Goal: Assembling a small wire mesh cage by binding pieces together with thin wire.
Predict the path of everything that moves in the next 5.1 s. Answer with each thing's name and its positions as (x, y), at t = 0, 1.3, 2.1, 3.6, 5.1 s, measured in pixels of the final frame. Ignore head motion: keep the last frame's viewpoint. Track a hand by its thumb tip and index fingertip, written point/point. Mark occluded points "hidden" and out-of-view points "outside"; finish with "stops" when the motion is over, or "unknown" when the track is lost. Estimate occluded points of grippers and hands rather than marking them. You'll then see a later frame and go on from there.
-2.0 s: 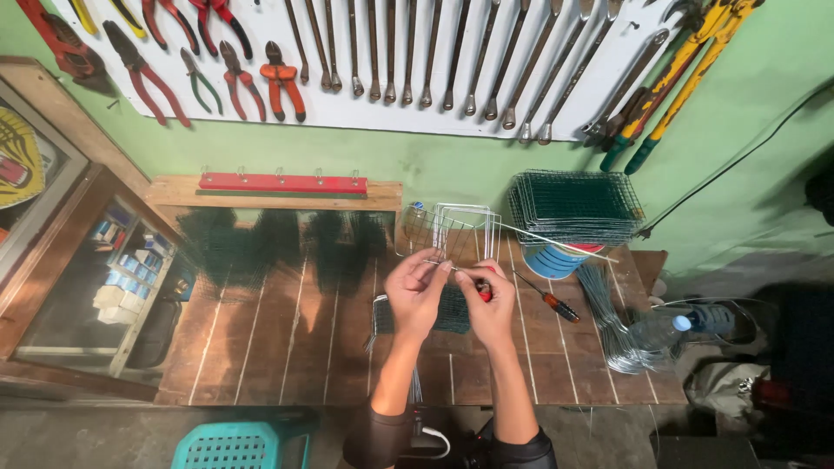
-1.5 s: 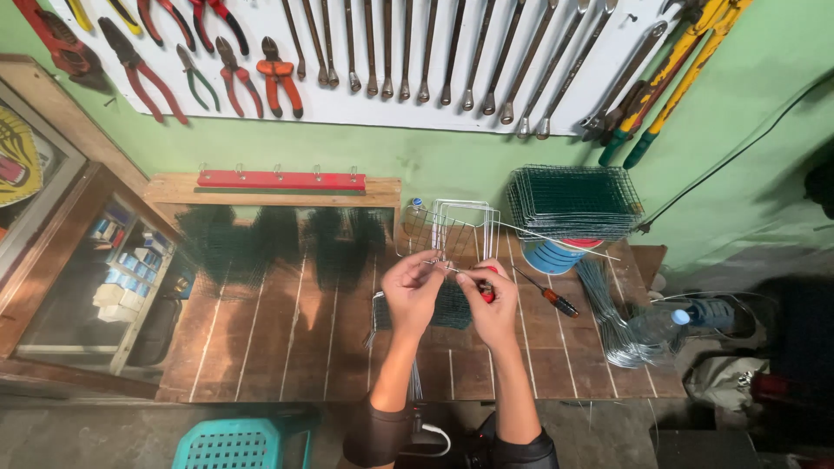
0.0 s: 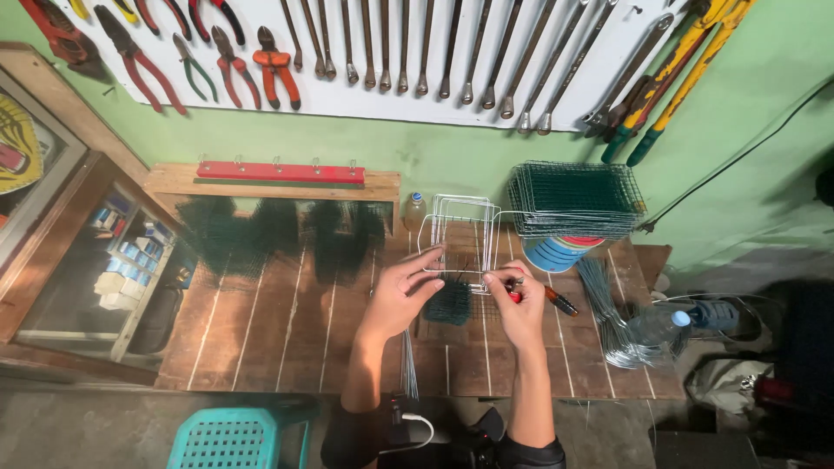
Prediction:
red-handled pliers: (513, 290) (512, 295) (494, 298) (546, 288) (406, 299)
bent wire frame with mesh attached: (456, 255) (451, 257) (444, 258) (485, 254) (391, 262)
left hand: (440, 285)/(442, 249) (439, 283)/(438, 245) (429, 265)/(419, 237) (470, 280)/(462, 257) (383, 280)/(401, 277)
right hand: (486, 279)/(486, 281) (485, 281)/(486, 279) (469, 282)/(470, 282) (530, 278)/(530, 282) (397, 307)/(397, 295)

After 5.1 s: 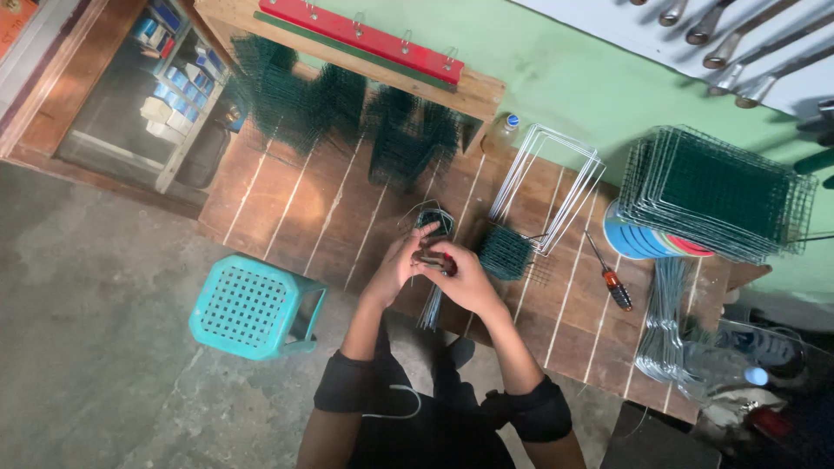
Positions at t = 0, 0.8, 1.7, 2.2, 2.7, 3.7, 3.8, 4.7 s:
red-handled pliers: (437, 262) (457, 251) (438, 257) (438, 253) (450, 267) (447, 268) (464, 266) (515, 267)
left hand: (414, 230)/(437, 225) (418, 235)/(416, 213) (399, 239)/(399, 227) (398, 235)/(397, 224) (403, 234)/(398, 221) (300, 223)/(290, 201) (300, 225)/(290, 201) (457, 256)/(456, 241)
right hand: (424, 270)/(427, 253) (442, 245)/(442, 254) (426, 246)/(432, 247) (426, 241)/(434, 244) (444, 259)/(449, 255) (431, 266)/(427, 254) (449, 266)/(443, 249) (497, 269)/(492, 253)

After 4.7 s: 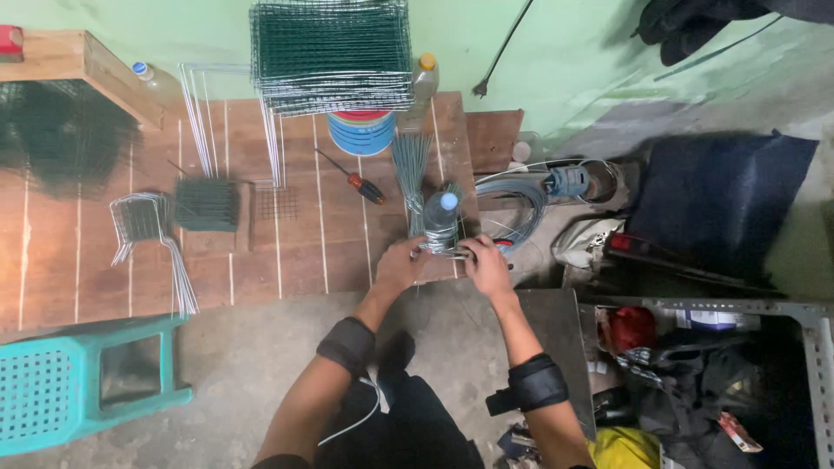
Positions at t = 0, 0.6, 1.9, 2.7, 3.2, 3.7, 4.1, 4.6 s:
red-handled pliers: (485, 253) (483, 258) (504, 255) (507, 237) (504, 234) (495, 227) (501, 231) (505, 233)
bent silver wire frame: (440, 249) (441, 257) (419, 205) (419, 202) (412, 198) stops
left hand: (430, 253)/(425, 238) (424, 261)/(418, 247) (401, 213)/(404, 197) (394, 211)/(397, 193) (386, 209)/(389, 191) stops
right hand: (469, 258)/(462, 244) (483, 261)/(470, 243) (478, 269)/(496, 226) (479, 260)/(493, 211) (481, 256)/(494, 211) (477, 252)/(487, 203) (481, 252)/(489, 203) (487, 246)/(495, 199)

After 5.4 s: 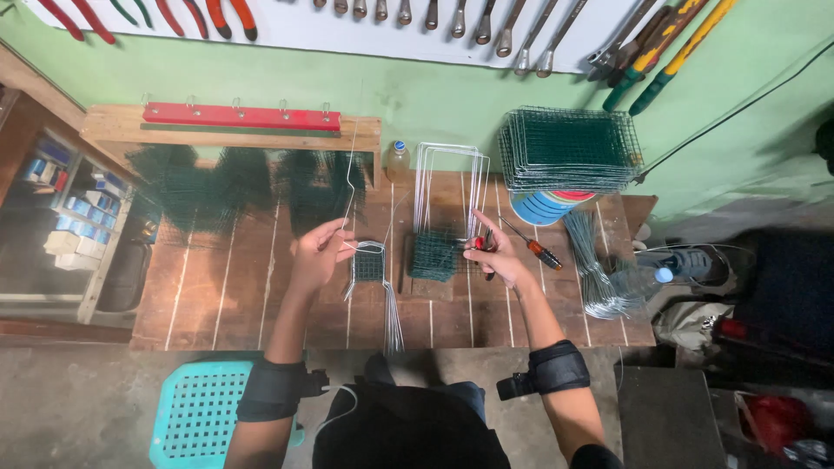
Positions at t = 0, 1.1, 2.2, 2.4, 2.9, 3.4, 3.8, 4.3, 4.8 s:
red-handled pliers: (485, 246) (503, 211) (560, 225) (535, 254) (523, 247) (521, 242) (512, 248) (509, 241) (505, 239)
bent silver wire frame: (366, 219) (446, 223) (470, 214) (474, 224) (473, 219) (475, 215) (471, 216) (463, 215) (461, 214)
small green mesh square: (446, 242) (461, 209) (450, 222) (457, 232) (459, 223) (463, 214) (454, 216) (455, 213) (453, 208)
left hand: (341, 234)/(344, 220) (419, 219)/(433, 204) (431, 226)/(449, 211) (436, 229)/(456, 216) (433, 228)/(445, 210) (446, 212)/(440, 191) (449, 220)/(422, 190) (448, 219)/(440, 211) (444, 218)/(432, 206)
right hand: (467, 258)/(475, 211) (477, 207)/(482, 197) (551, 204)/(546, 199) (525, 225)/(515, 229) (501, 225)/(500, 232) (501, 220)/(503, 231) (506, 219)/(506, 224) (499, 224)/(501, 219) (488, 229)/(489, 223)

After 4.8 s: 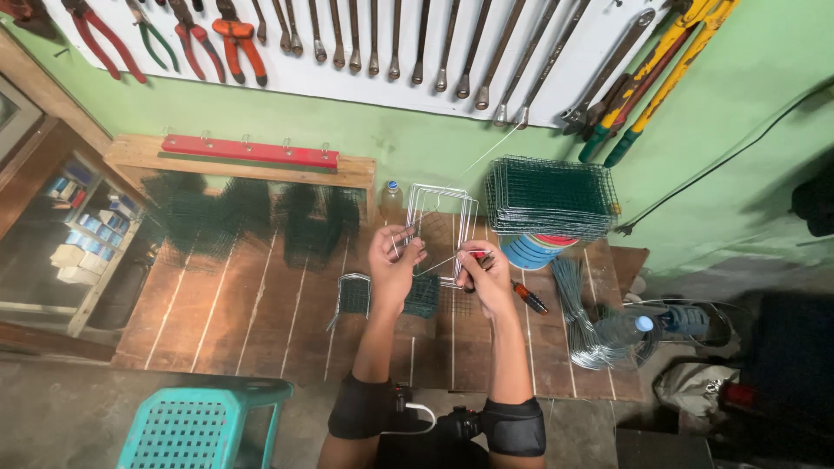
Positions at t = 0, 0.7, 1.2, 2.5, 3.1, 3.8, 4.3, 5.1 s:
red-handled pliers: (476, 264) (476, 263) (475, 270) (480, 261) (479, 259) (500, 250) (502, 253) (508, 266)
small green mesh square: (426, 232) (431, 233) (433, 231) (433, 231) (434, 231) (439, 235) stops
left hand: (417, 240)/(407, 229) (425, 241)/(420, 223) (432, 249)/(415, 216) (440, 257)/(423, 219) (436, 260)/(420, 214) (434, 264)/(422, 219) (432, 266)/(426, 222) (440, 267)/(431, 221)
right hand: (460, 255)/(462, 249) (464, 249)/(464, 245) (476, 244)/(465, 235) (463, 248)/(464, 229) (464, 257)/(464, 234) (501, 270)/(469, 250) (479, 267)/(469, 254) (477, 266)/(481, 254)

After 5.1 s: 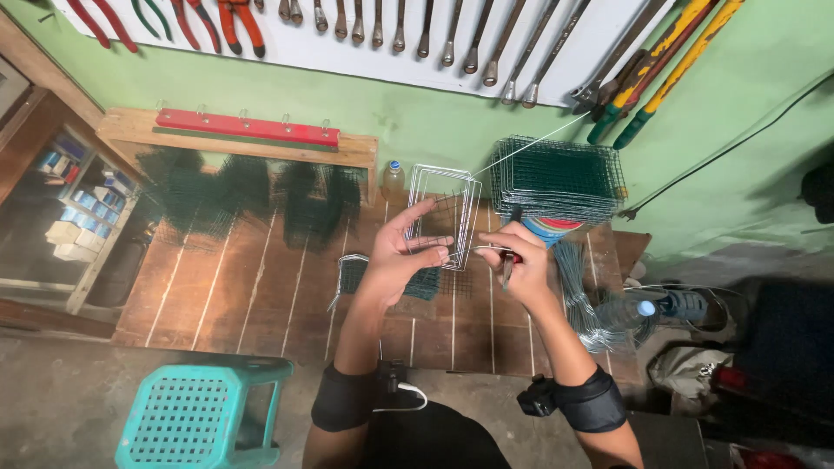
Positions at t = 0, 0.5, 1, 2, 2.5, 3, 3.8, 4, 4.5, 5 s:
red-handled pliers: (509, 250) (502, 253) (490, 262) (504, 255) (507, 247) (509, 246) (517, 246) (521, 251) (524, 236) (463, 242)
bent silver wire frame: (443, 223) (444, 221) (444, 229) (442, 223) (443, 227) (445, 226) (448, 230) (453, 236) (444, 225) (413, 208)
small green mesh square: (443, 220) (445, 219) (443, 228) (442, 217) (443, 223) (445, 221) (447, 226) (450, 234) (443, 221) (419, 205)
left hand: (441, 251)/(431, 203) (448, 250)/(435, 199) (451, 244)/(449, 207) (442, 247)/(426, 196) (440, 254)/(433, 205) (438, 253)/(430, 203) (438, 255)/(438, 209) (438, 259)/(444, 216) (435, 256)/(427, 205) (414, 228)/(393, 182)
right hand: (478, 249)/(483, 237) (479, 245)/(480, 246) (480, 242)/(481, 246) (476, 247)/(476, 236) (484, 253)/(478, 245) (495, 254)/(479, 241) (496, 259)/(479, 248) (503, 269)/(480, 258) (494, 241)/(498, 233) (453, 240)/(459, 247)

